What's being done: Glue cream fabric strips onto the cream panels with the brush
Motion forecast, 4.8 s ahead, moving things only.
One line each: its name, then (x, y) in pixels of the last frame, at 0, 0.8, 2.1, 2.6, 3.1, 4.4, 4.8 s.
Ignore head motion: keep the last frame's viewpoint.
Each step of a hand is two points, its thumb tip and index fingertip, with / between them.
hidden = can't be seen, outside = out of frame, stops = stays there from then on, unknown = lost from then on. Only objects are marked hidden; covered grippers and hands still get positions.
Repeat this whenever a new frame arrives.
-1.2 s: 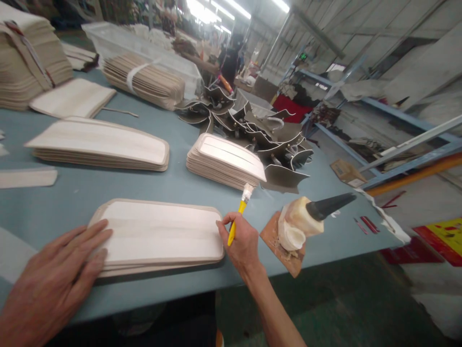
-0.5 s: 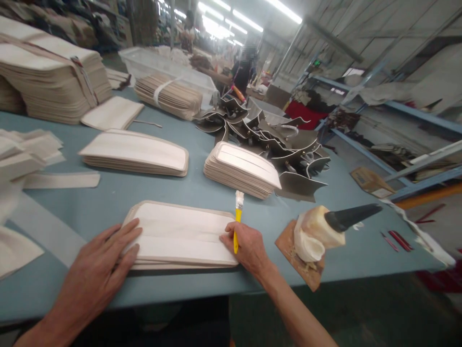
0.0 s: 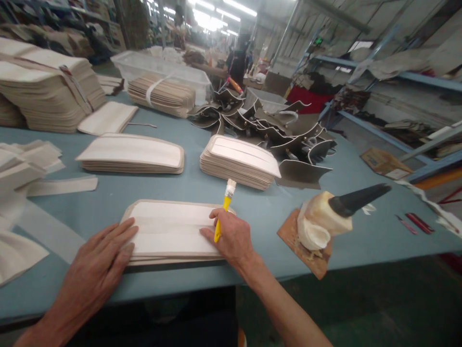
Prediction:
yellow-handled glue brush: (224, 209) (200, 185) (221, 195) (229, 196) (231, 197) (239, 223) (236, 222)
cream panel with fabric strips: (174, 229) (174, 229) (174, 229) (174, 229) (174, 229) (165, 233) (165, 234)
left hand: (127, 250)/(139, 226) (167, 197)/(171, 186) (159, 197)/(156, 184) (204, 206)/(202, 188) (183, 204)/(183, 190) (120, 249)/(120, 247) (134, 210)/(138, 209)
right hand: (206, 229)/(213, 219) (186, 196)/(184, 194) (212, 204)/(210, 202) (220, 205)/(218, 202) (221, 206)/(218, 204) (219, 233)/(226, 227) (216, 235)/(222, 226)

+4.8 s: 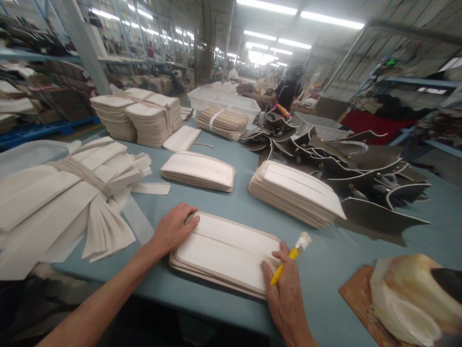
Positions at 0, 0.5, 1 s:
left hand: (197, 217)/(197, 216) (206, 214)/(199, 217) (191, 260)/(191, 256)

